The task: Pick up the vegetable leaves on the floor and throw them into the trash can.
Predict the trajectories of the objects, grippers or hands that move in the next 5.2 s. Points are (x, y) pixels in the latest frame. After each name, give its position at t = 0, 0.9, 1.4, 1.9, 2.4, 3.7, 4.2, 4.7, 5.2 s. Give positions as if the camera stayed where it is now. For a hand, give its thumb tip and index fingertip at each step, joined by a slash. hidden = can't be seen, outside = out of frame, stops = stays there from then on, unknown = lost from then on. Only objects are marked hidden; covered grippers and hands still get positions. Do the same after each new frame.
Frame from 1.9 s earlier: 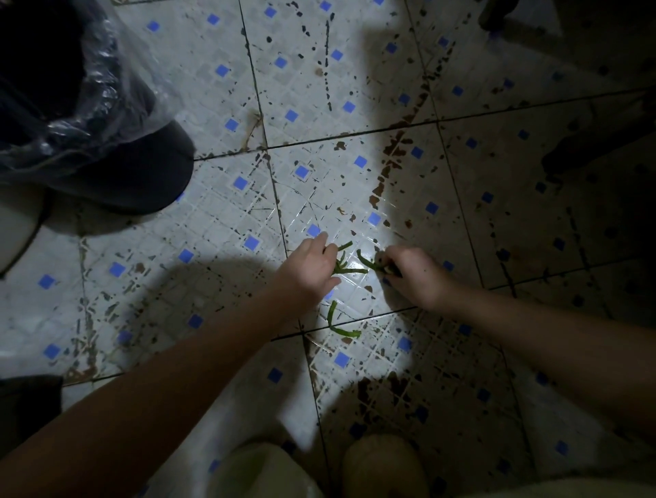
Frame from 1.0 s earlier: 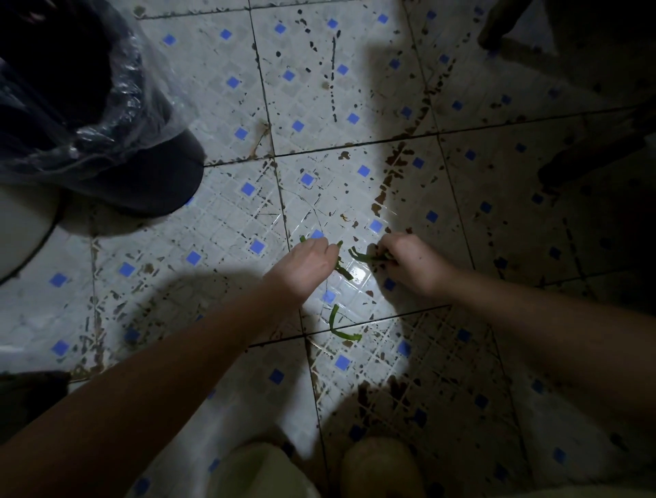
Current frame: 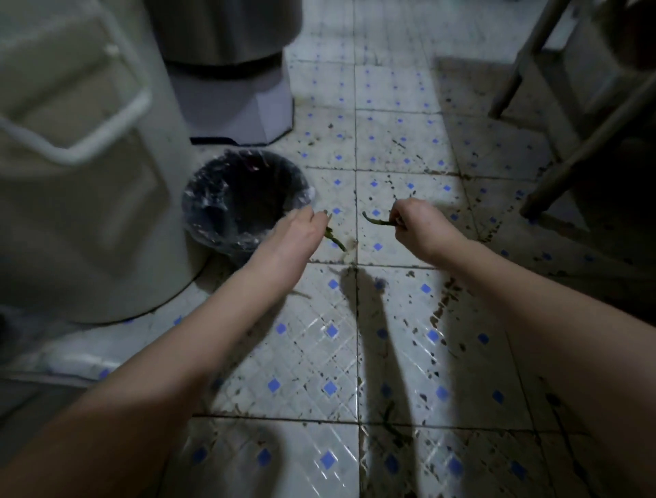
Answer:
curved green vegetable strip: (391, 426) (391, 426) (391, 426) (391, 426) (391, 426) (403, 431) (398, 394) (389, 376) (382, 359)
left hand: (303, 238)/(319, 220) (200, 241)/(214, 217) (245, 239)/(258, 220) (309, 244)/(323, 224) (360, 303)/(377, 279) (375, 422)/(385, 418) (382, 381)/(380, 385) (373, 359)/(371, 366) (354, 351)/(372, 346)
right hand: (401, 222)/(392, 218) (263, 201)/(260, 186) (319, 211)/(316, 195) (391, 256)/(386, 237) (445, 318)/(438, 300) (455, 371)/(453, 375) (446, 375)/(447, 372) (452, 371)/(453, 373) (454, 358)/(440, 349)

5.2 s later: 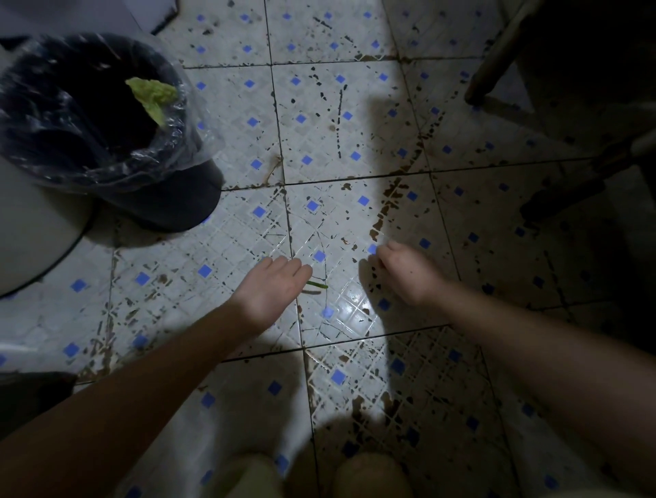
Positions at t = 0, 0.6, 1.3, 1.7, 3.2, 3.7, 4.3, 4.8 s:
curved green vegetable strip: (316, 284) (283, 254) (218, 168) (161, 101) hidden hidden hidden hidden
left hand: (286, 281)/(305, 273) (252, 269)/(271, 247) (186, 172)/(194, 158) (117, 96)/(118, 88) (76, 139)/(76, 129) (51, 56)/(58, 42) unknown
right hand: (393, 269)/(379, 263) (364, 241)/(353, 241) (315, 175)/(308, 177) (262, 128)/(259, 130) (191, 92)/(182, 83) (257, 75)/(226, 56) unknown

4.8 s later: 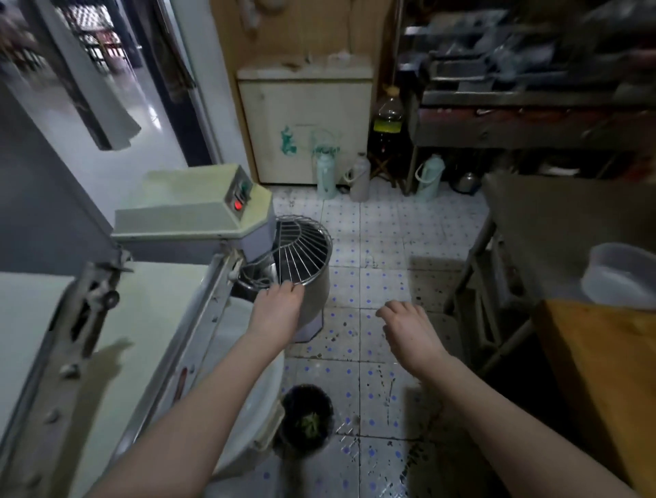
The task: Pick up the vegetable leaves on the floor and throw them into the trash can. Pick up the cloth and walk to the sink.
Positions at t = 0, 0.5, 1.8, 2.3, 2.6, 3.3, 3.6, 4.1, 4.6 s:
left hand: (289, 304)/(296, 291) (207, 202)/(219, 180) unknown
right hand: (392, 325)/(374, 307) (350, 200)/(338, 185) unknown

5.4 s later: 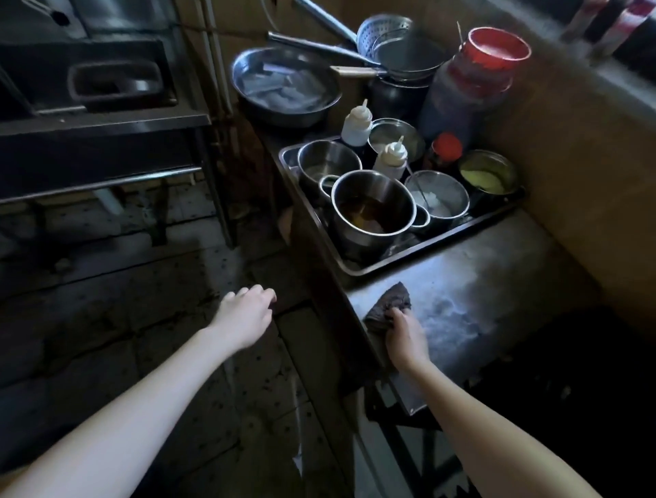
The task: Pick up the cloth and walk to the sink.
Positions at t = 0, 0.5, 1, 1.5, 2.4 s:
dark gray cloth: (387, 307) (277, 272) (169, 190) (155, 134) (155, 132)
left hand: (270, 303)/(273, 295) (171, 253)/(176, 247) (51, 200)/(57, 198) (34, 127)/(39, 127) (30, 85)/(38, 86)
right hand: (399, 329)/(388, 314) (273, 281)/(266, 273) (160, 187)/(149, 176) (142, 112)/(131, 105) (126, 105)/(127, 99)

